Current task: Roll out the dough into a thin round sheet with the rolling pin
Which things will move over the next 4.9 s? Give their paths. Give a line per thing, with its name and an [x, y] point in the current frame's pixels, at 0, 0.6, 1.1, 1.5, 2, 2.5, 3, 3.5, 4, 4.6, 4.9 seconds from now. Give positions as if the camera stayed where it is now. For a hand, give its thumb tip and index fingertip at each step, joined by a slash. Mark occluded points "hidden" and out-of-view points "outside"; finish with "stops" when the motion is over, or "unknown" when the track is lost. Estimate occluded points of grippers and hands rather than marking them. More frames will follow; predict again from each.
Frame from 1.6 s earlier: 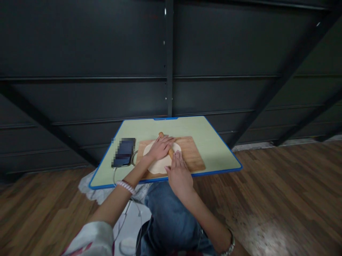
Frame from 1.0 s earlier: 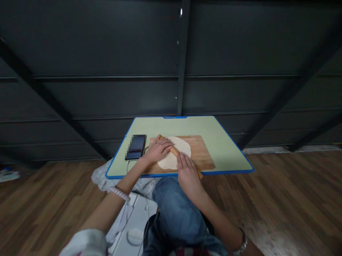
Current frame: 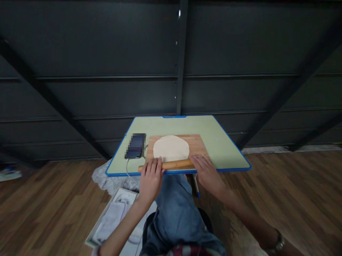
wooden rolling pin: [173, 165] [170, 151] [170, 143] [169, 144] [167, 149] stops
left hand: [164, 170]/[163, 159] [168, 144]/[161, 136] [162, 124]/[160, 127] [164, 136]/[159, 131] [159, 172]/[166, 161] [160, 175]/[164, 163] [160, 175]/[165, 164] [163, 178]/[166, 163] stops
right hand: [198, 168]/[189, 158] [181, 140]/[182, 134] [177, 125]/[179, 127] [173, 130]/[174, 130] [175, 140]/[173, 135] [175, 139]/[173, 135] unknown

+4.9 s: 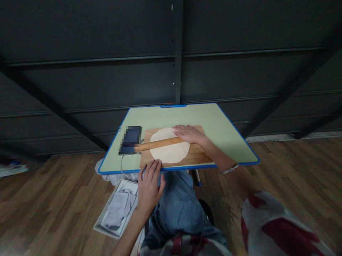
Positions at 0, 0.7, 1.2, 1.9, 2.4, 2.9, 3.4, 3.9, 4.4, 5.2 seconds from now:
wooden rolling pin: [165, 143] [165, 143] [165, 142] [166, 142] [167, 144] [166, 150] [169, 155] [169, 155] [166, 146] [175, 158]
left hand: [161, 175]/[163, 160] [161, 175]/[164, 161] [156, 178]/[161, 162] [163, 170]/[163, 157] [152, 147]/[153, 138] [154, 153]/[153, 145] [155, 168]/[155, 159] [161, 173]/[153, 159] [153, 148]/[148, 139] [165, 171]/[161, 158]
right hand: [174, 132]/[171, 128] [174, 132]/[172, 128] [174, 132]/[172, 128] [174, 132]/[172, 128] [176, 134]/[173, 128] [180, 145]/[174, 139] [182, 141]/[176, 136] [183, 142]/[176, 136] [173, 133]/[171, 127] [199, 154]/[194, 149]

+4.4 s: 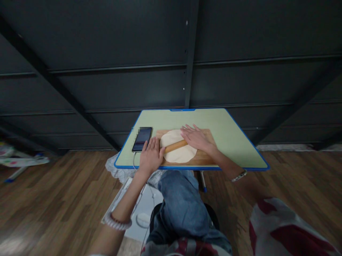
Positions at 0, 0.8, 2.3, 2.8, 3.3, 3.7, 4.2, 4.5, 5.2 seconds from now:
wooden rolling pin: [175, 146] [184, 159] [183, 137] [183, 151] [189, 144] [194, 139] [192, 141] [187, 147] [192, 142]
left hand: [164, 148]/[159, 139] [174, 170]/[170, 157] [176, 121]/[172, 125] [171, 146]/[172, 137] [187, 130]/[183, 124] [198, 119]/[193, 117] [190, 128]/[192, 125] [179, 138]/[181, 130] [197, 135]/[191, 124]
right hand: [182, 135]/[180, 130] [207, 156]/[202, 151] [192, 124]/[193, 126] [190, 159]/[193, 148] [195, 148]/[199, 140] [198, 142]/[202, 133] [195, 147]/[198, 137] [189, 157]/[192, 146] [196, 148]/[197, 138]

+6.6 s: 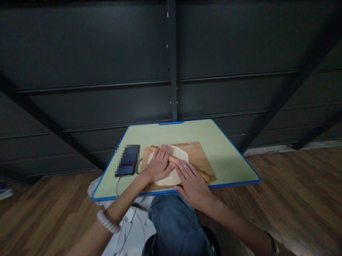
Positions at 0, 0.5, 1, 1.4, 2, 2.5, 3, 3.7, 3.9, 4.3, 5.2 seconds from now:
wooden rolling pin: [177, 161] [182, 155] [184, 149] [184, 151] [178, 163] [181, 155] [183, 146] [181, 154] [180, 154] [181, 151] [180, 145]
left hand: [175, 164]/[170, 148] [185, 145]/[182, 137] [191, 136]/[189, 133] [188, 140]/[185, 135] [171, 165]/[171, 151] [181, 149]/[180, 143] [190, 137]/[188, 136] [182, 151]/[180, 144] [179, 152]/[178, 145] [172, 156]/[171, 145] [157, 161]/[159, 148]
right hand: [174, 187]/[175, 167] [177, 160]/[183, 148] [184, 144]/[187, 135] [179, 152]/[185, 141] [163, 182]/[170, 165] [175, 163]/[179, 150] [183, 146]/[184, 140] [180, 161]/[178, 153] [185, 158]/[178, 152] [187, 153]/[183, 148] [185, 149]/[188, 144]

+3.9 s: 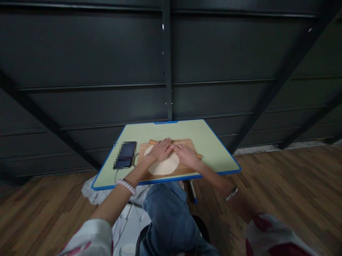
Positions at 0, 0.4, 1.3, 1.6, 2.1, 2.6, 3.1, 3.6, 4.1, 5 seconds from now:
wooden rolling pin: [174, 149] [175, 146] [174, 140] [164, 158] [159, 153] [154, 147] [153, 144] [157, 150] [161, 156] [149, 152]
left hand: [173, 147]/[172, 141] [167, 150]/[166, 141] [153, 154]/[155, 143] [156, 164]/[155, 153] [158, 155]/[149, 147] [147, 140]/[144, 145] [143, 135]/[141, 139] [154, 148]/[147, 143] [167, 167]/[157, 157] [148, 159]/[137, 152]
right hand: [178, 152]/[172, 147] [180, 148]/[176, 143] [178, 144]/[181, 140] [171, 158]/[169, 153] [161, 147]/[157, 141] [149, 138]/[151, 138] [148, 130]/[152, 132] [159, 140]/[157, 136] [167, 152]/[160, 147] [137, 142]/[133, 138]

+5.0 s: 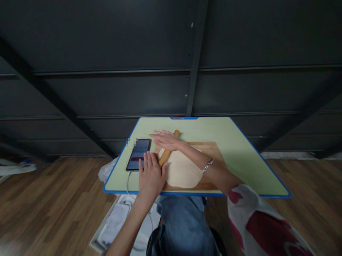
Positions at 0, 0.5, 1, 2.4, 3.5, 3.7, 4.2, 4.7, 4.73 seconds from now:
wooden rolling pin: [166, 154] [162, 151] [162, 152] [181, 164] [189, 173] [192, 176] [195, 178] [189, 174] [188, 173]
left hand: [165, 163]/[152, 153] [162, 162]/[150, 155] [165, 162]/[153, 153] [178, 180]/[174, 165] [180, 190]/[183, 173] [180, 196]/[188, 178] [186, 201]/[194, 184] [184, 190]/[182, 173] [184, 189]/[180, 172]
right hand: [153, 142]/[148, 136] [141, 136]/[140, 135] [145, 135]/[144, 134] [196, 153]/[192, 150] [204, 163]/[195, 158] [206, 165]/[198, 161] [209, 168]/[201, 164] [189, 161]/[185, 151] [187, 160]/[184, 150]

